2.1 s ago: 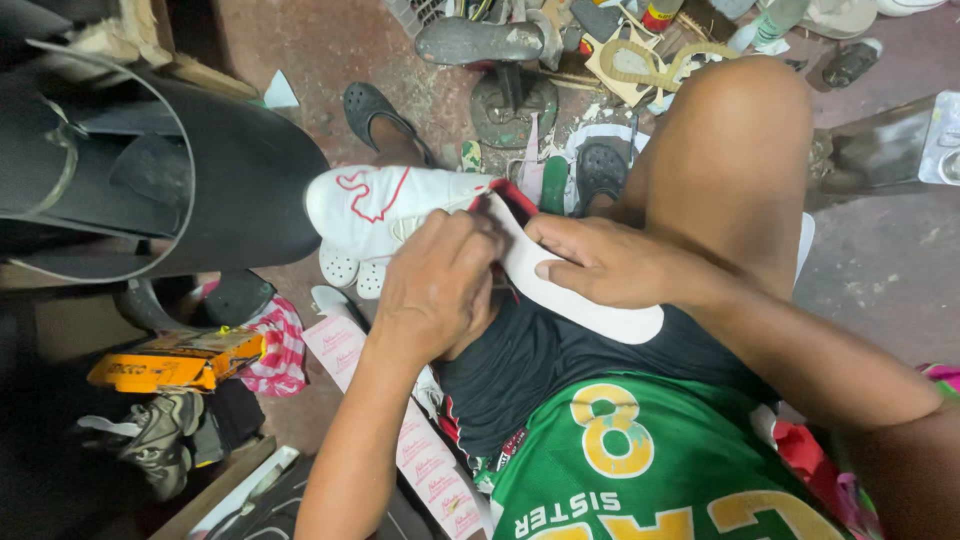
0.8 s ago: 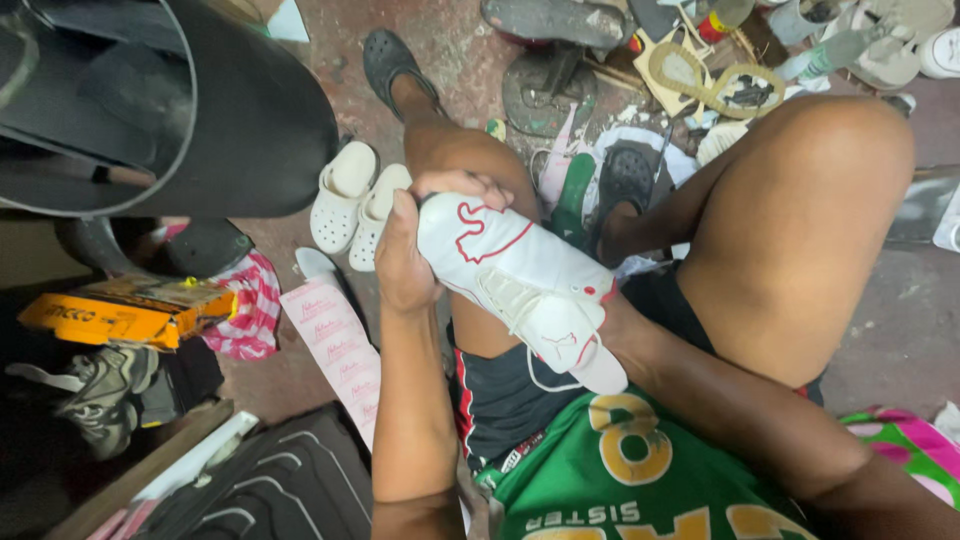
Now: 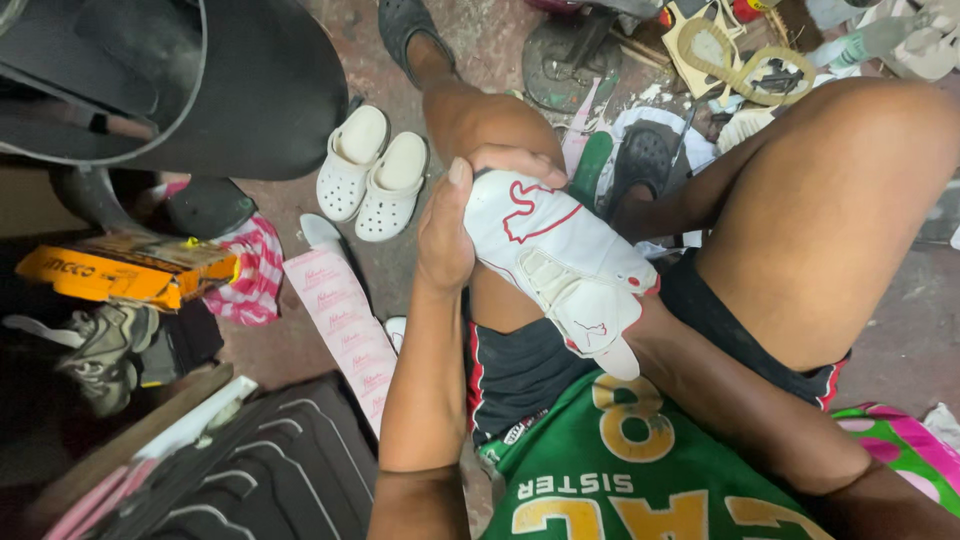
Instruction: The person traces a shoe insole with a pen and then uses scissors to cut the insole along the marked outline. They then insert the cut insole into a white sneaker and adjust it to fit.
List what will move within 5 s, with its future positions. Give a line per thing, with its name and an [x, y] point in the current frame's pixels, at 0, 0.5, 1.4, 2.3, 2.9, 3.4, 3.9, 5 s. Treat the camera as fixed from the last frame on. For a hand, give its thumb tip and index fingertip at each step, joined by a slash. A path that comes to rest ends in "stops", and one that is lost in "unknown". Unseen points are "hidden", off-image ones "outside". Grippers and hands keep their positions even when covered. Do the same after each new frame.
white sneaker with red trim: [555, 258] [553, 270] [531, 237] [526, 235] [527, 236] [536, 231] [569, 238] [629, 210]
white cut insole: [617, 359] [636, 359] [614, 302] hidden hidden hidden [629, 310] hidden
left hand: [454, 164]/[533, 173] [429, 186]/[518, 179] [422, 149]/[493, 158] [426, 141]/[492, 159] [421, 142]/[486, 154] [460, 127]/[513, 144] [482, 49]/[551, 101] [636, 287]/[630, 264]
right hand: [564, 307]/[548, 283] [588, 296]/[571, 264] [628, 328]/[628, 312] [595, 278]/[602, 230] [601, 283]/[601, 237] [605, 283]/[605, 226] [688, 255]/[594, 285] [689, 268]/[645, 235]

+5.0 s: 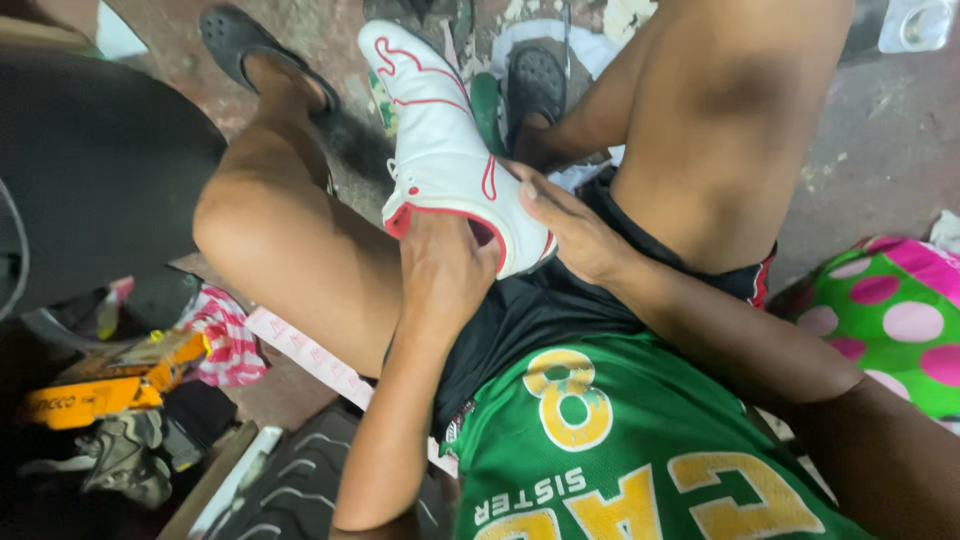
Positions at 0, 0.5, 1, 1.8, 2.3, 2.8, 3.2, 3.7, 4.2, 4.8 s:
white sneaker with red trim: [447, 158] [492, 194] [505, 230] [471, 220] [517, 220] [546, 187] [521, 197] [549, 243] [552, 253] [538, 258]
left hand: [491, 229]/[473, 211] [515, 277]/[509, 236] [531, 290]/[539, 242] [506, 274]/[502, 227] [525, 295]/[537, 265] [394, 285]/[393, 270] [633, 317]/[558, 256] [619, 387]/[587, 279] [633, 402]/[581, 265] [593, 428]/[556, 372]
right hand: [525, 190]/[485, 171] [546, 189]/[516, 139] [555, 241]/[524, 152] [527, 246]/[505, 156] [558, 126]/[471, 140] [575, 109]/[481, 138] [562, 117]/[472, 128] [619, 114]/[502, 74] [595, 132]/[506, 94] [575, 133]/[505, 105]

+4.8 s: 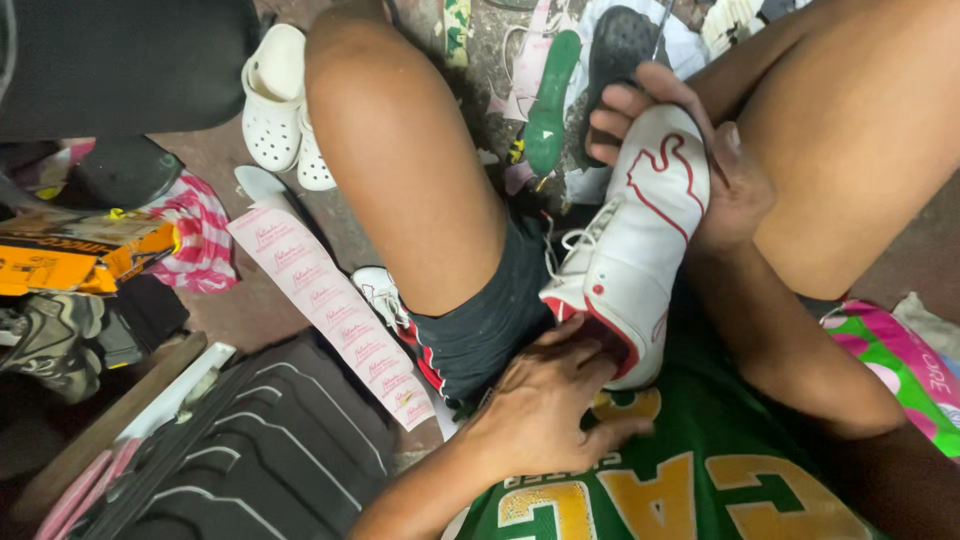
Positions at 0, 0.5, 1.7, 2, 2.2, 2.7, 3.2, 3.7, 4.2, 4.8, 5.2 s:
white sneaker with red trim: [638, 247] [562, 244] [613, 206] [609, 196] [629, 163] [633, 167] [581, 171] [641, 260] [648, 255] [540, 230] [420, 246]
white cut insole: hidden hidden hidden hidden [631, 214] [629, 189] hidden hidden hidden hidden hidden
left hand: [642, 436]/[611, 369] [628, 388]/[603, 337] [543, 363]/[504, 292] [542, 337]/[507, 274] [540, 311]/[512, 266] [618, 314]/[581, 255] [643, 286]/[619, 235] [637, 395]/[638, 273] [656, 378]/[653, 293] [453, 285]/[506, 213] [283, 323]/[363, 199]
right hand: [738, 125]/[651, 75] [611, 238]/[557, 250] [684, 198]/[613, 192] [690, 190]/[625, 180] [693, 189]/[629, 177] [684, 178]/[617, 169] [656, 269]/[615, 187] [771, 194]/[708, 95] [792, 193]/[725, 95] [692, 216]/[685, 109] [637, 233]/[626, 170]

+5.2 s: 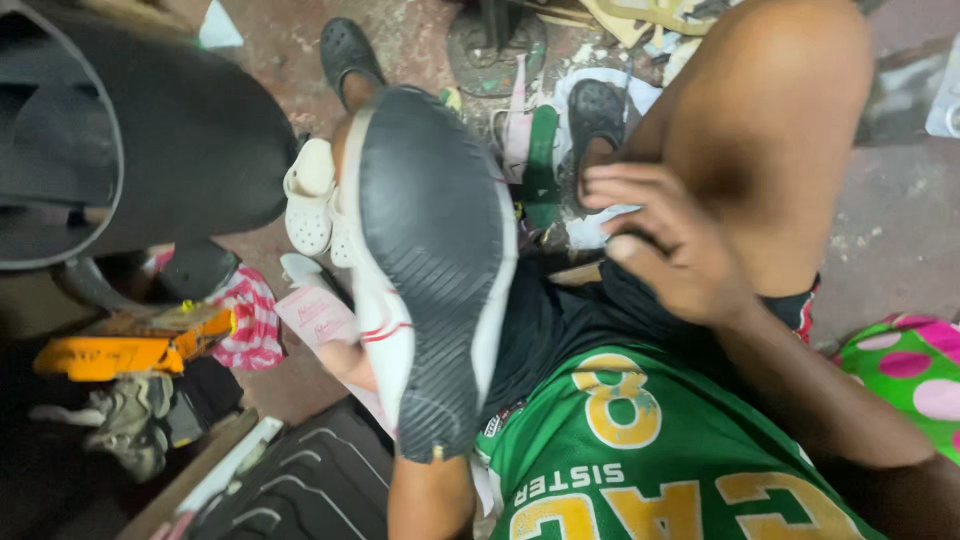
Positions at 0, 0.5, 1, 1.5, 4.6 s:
white sneaker with red trim: [427, 270] [299, 280] [412, 213] [413, 222] [357, 279]
left hand: [315, 342]/[377, 234] [331, 314]/[301, 285] [438, 244]/[424, 237] [441, 242]/[424, 232] [327, 339]/[334, 354]
right hand: [615, 244]/[598, 192] [730, 138]/[733, 113] [731, 127]/[720, 113] [753, 116]/[744, 114] [595, 227]/[582, 158]

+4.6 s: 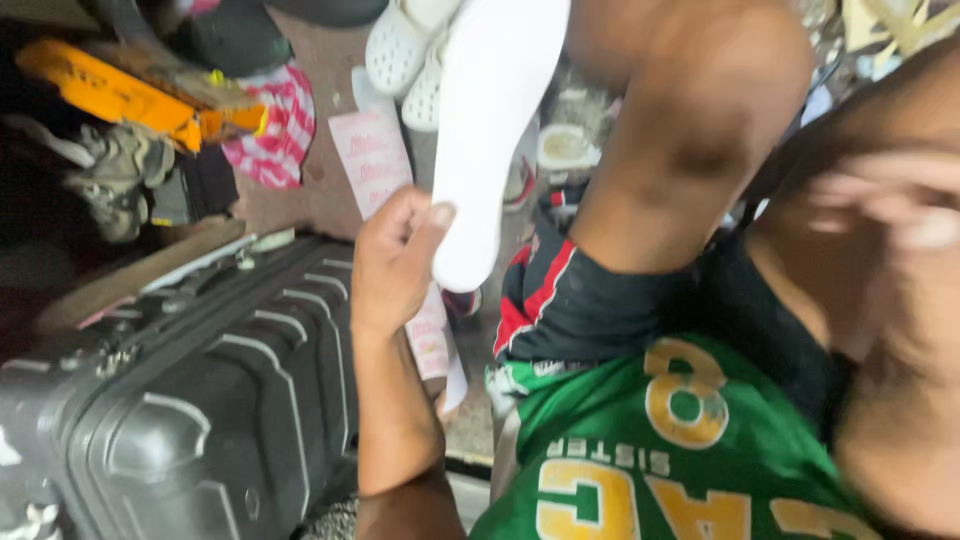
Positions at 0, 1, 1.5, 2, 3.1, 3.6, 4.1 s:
white cut insole: [487, 127] [587, 153] [596, 133] outside [839, 198] [855, 194] [844, 178]
pink-printed fiber board sheet: [382, 180] [368, 249] [325, 383] hidden outside outside outside
left hand: [446, 216]/[443, 236] [435, 355]/[423, 357] [289, 353]/[302, 367] [701, 276]/[671, 196] [796, 162]/[790, 78] [816, 153]/[813, 70] [814, 145]/[811, 66]
right hand: [886, 215]/[909, 132] [576, 221]/[563, 210] [579, 223]/[555, 198] outside [839, 306]/[876, 252] [853, 323]/[903, 292] [845, 327]/[890, 309]

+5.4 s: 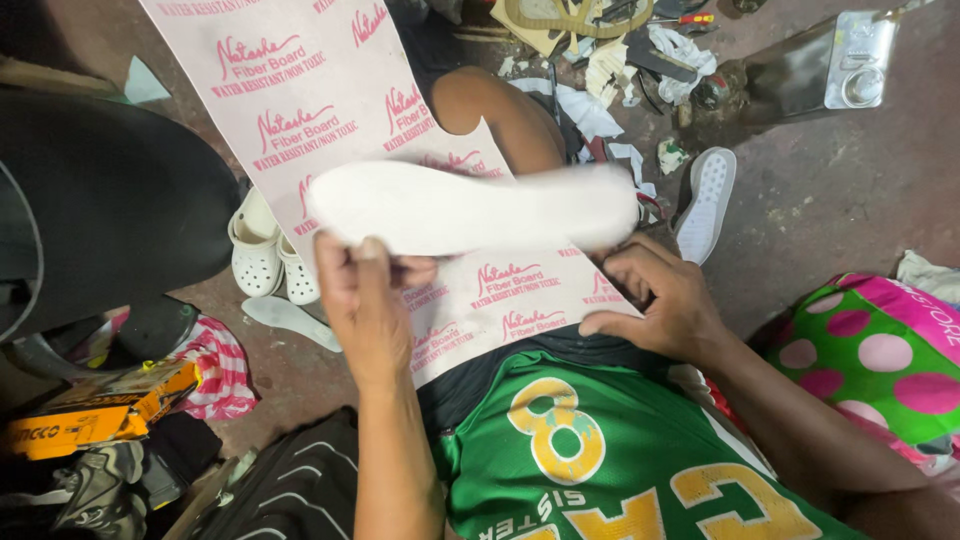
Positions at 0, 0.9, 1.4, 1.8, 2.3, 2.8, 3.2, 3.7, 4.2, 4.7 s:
white cut insole: [473, 210] [532, 158] [507, 152] [489, 223] [487, 202] [485, 205] [489, 198] [492, 195] [504, 195] [569, 187]
pink-printed fiber board sheet: [382, 158] [318, 128] [343, 145] [301, 174] [328, 201] [332, 214] [344, 203] [341, 202] [330, 187] [326, 189]
left hand: [371, 242]/[371, 231] [448, 264]/[436, 229] [414, 281]/[323, 260] [376, 317]/[333, 286] [369, 317]/[323, 287] [367, 316]/[320, 287] [374, 314]/[328, 282] [377, 319]/[336, 292] [364, 308]/[311, 272] [286, 254]/[262, 212]
right hand: [590, 323]/[609, 271] [504, 286]/[505, 201] [536, 192]/[515, 133] [520, 235]/[495, 178] [524, 203]/[512, 167] [527, 204]/[536, 175] [533, 197]/[541, 174] [541, 207]/[554, 179] [543, 196]/[557, 168] [607, 183]/[613, 146]

